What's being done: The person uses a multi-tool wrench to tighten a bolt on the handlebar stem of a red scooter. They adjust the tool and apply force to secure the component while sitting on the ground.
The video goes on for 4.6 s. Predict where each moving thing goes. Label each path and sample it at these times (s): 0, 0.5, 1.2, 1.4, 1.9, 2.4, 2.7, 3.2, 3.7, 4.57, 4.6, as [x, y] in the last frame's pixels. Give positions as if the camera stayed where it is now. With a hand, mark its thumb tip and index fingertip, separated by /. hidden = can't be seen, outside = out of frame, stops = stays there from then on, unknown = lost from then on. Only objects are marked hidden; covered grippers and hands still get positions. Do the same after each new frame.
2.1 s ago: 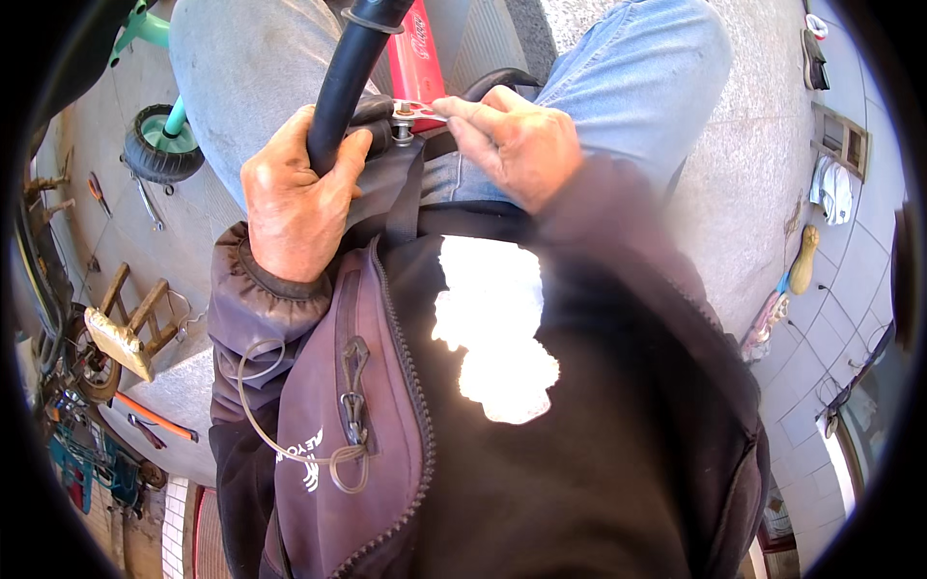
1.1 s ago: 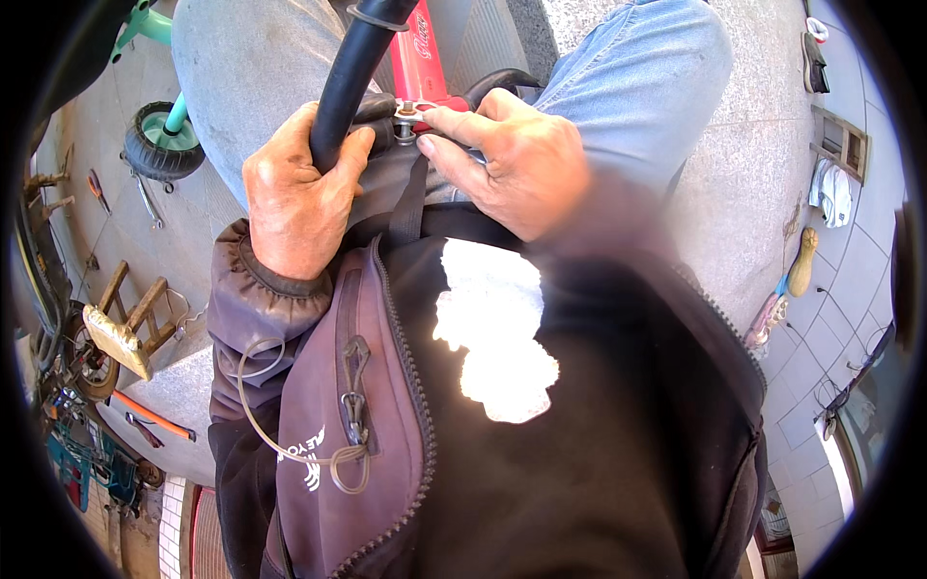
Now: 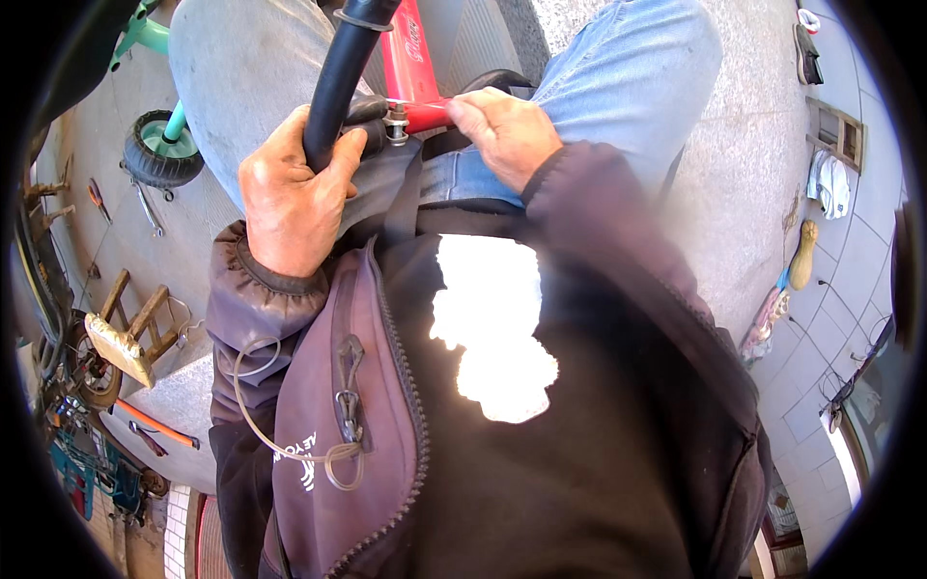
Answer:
flat metal multi-hole wrench: [437, 106] [437, 103] [436, 129] [434, 126] [425, 123] [431, 122] [432, 122] [437, 115] [439, 116] [433, 123] [434, 123]
right hand: [452, 110]/[455, 99] [457, 122]/[461, 103] [424, 148]/[445, 122] [423, 145]/[447, 124] [421, 144]/[447, 126] [440, 143]/[443, 114] [438, 147]/[446, 121] [449, 128]/[451, 113] [450, 124]/[439, 104] [436, 139]/[434, 119] [438, 140]/[435, 119]

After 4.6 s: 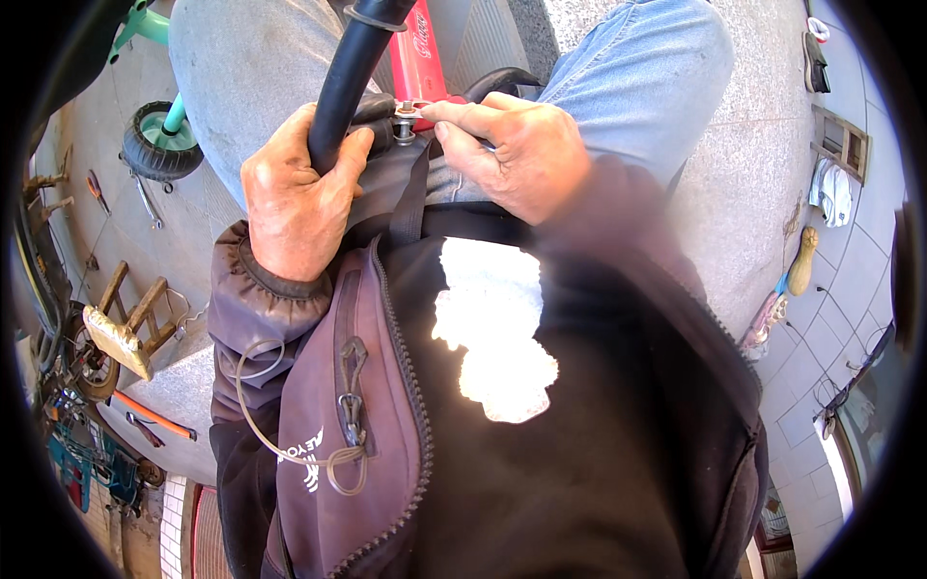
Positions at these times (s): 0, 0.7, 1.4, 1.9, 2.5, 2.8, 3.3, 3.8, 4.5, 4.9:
flat metal multi-hole wrench: [439, 122] [465, 80] [431, 118] [430, 116] [437, 118] [438, 115] [447, 101] [444, 117] stops
right hand: [442, 138]/[439, 117] [490, 87]/[474, 79] [435, 135]/[443, 113] [437, 141]/[445, 114] [459, 133]/[432, 99] [455, 127]/[435, 97] [462, 115]/[454, 97] [447, 145]/[447, 110] [442, 160]/[445, 123] [449, 168]/[443, 122]

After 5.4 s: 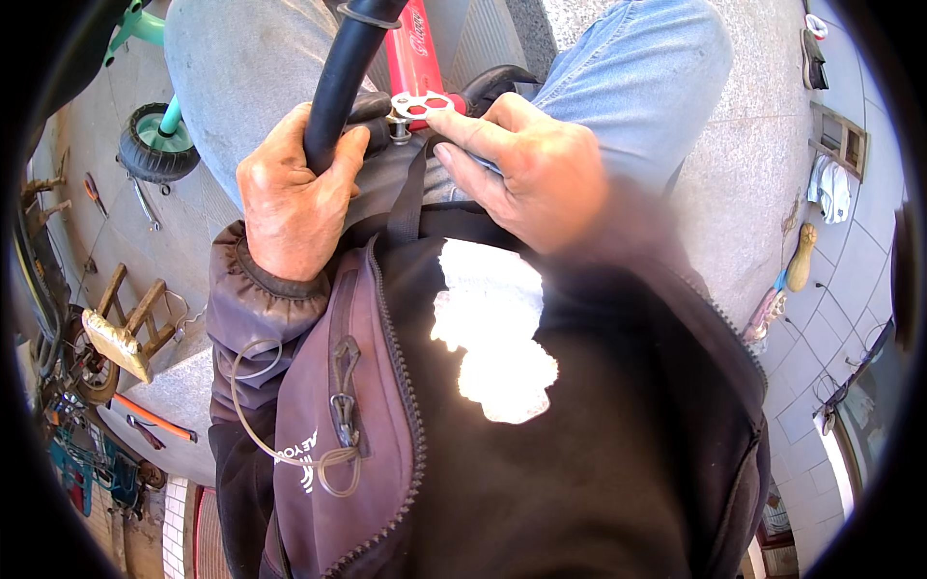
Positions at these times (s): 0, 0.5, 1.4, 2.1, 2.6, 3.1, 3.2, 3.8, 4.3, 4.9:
flat metal multi-hole wrench: [442, 114] [438, 110] [433, 119] [432, 118] [432, 119] [445, 96] [442, 70] [450, 119] [434, 120] [431, 123]
right hand: [450, 161]/[446, 120] [436, 140]/[436, 106] [418, 165]/[431, 132] [430, 159]/[426, 125] [454, 144]/[431, 113] [462, 101]/[458, 88] [469, 92]/[465, 81] [445, 130]/[450, 106] [440, 164]/[447, 130] [430, 193]/[430, 125]

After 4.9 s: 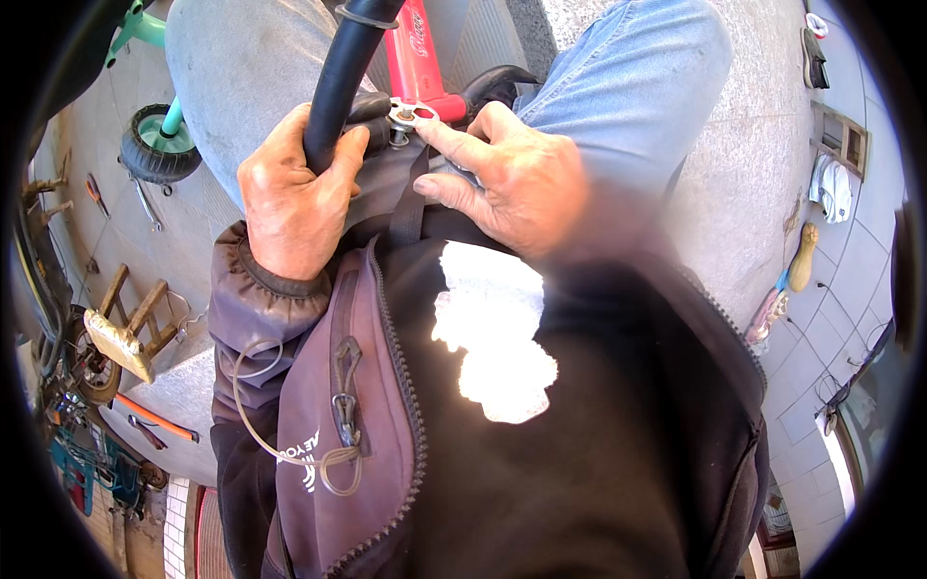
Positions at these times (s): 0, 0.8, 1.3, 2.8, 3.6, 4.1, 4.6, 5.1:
flat metal multi-hole wrench: [430, 123] [429, 125] [427, 124] [437, 98] [441, 61] [452, 42] [445, 47] [452, 51]
right hand: [429, 193]/[429, 125] [449, 178]/[434, 130] [444, 181]/[430, 131] [452, 125]/[442, 92] [464, 71]/[452, 60] [482, 51]/[458, 50] [475, 56]/[454, 56] [482, 55]/[457, 58]

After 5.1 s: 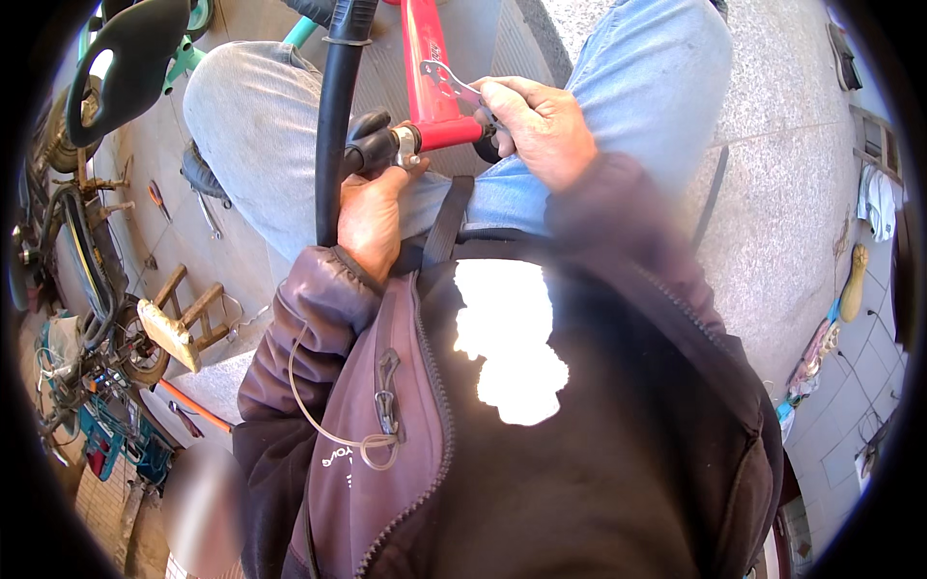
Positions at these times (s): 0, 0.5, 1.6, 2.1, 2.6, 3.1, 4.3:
flat metal multi-hole wrench: [462, 85] [466, 88] [509, 65] [554, 43] [545, 41] [525, 60] [508, 74]
red scooter frame with black handlebar: [433, 106] [434, 107] [443, 88] [475, 52] [468, 53] [469, 58] [459, 51]
left hand: [410, 160]/[387, 122] [414, 169]/[412, 140] [424, 135]/[425, 119] [481, 95]/[487, 67] [484, 107]/[477, 62] [499, 103]/[485, 62] [461, 98]/[458, 61]
right hand: [487, 87]/[471, 91] [492, 89]/[476, 91] [539, 61]/[506, 59] [597, 42]/[547, 29] [578, 38]/[541, 20] [545, 46]/[519, 35] [520, 55]/[499, 49]

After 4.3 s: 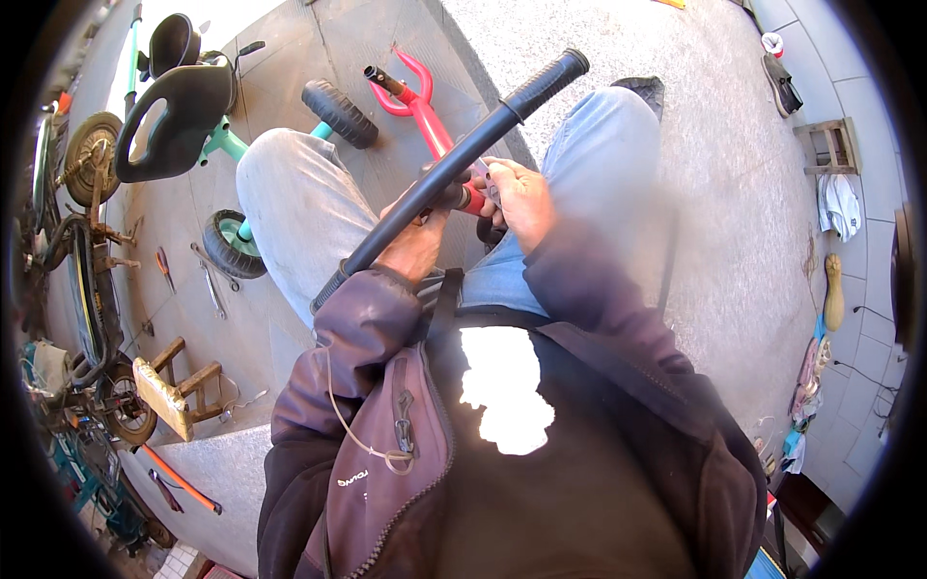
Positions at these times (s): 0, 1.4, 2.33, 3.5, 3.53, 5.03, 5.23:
flat metal multi-hole wrench: [488, 182] [438, 176] [413, 168] stops
red scooter frame with black handlebar: [450, 165] [417, 183] [395, 192] [401, 188] stops
left hand: [453, 204]/[450, 173] [424, 198]/[411, 160] [360, 229]/[345, 193] [384, 221]/[358, 183] [385, 224]/[357, 182] [384, 210]/[379, 157] [381, 216]/[401, 167]
right hand: [497, 166]/[481, 162] [438, 175]/[427, 172] [420, 175]/[411, 169] stops

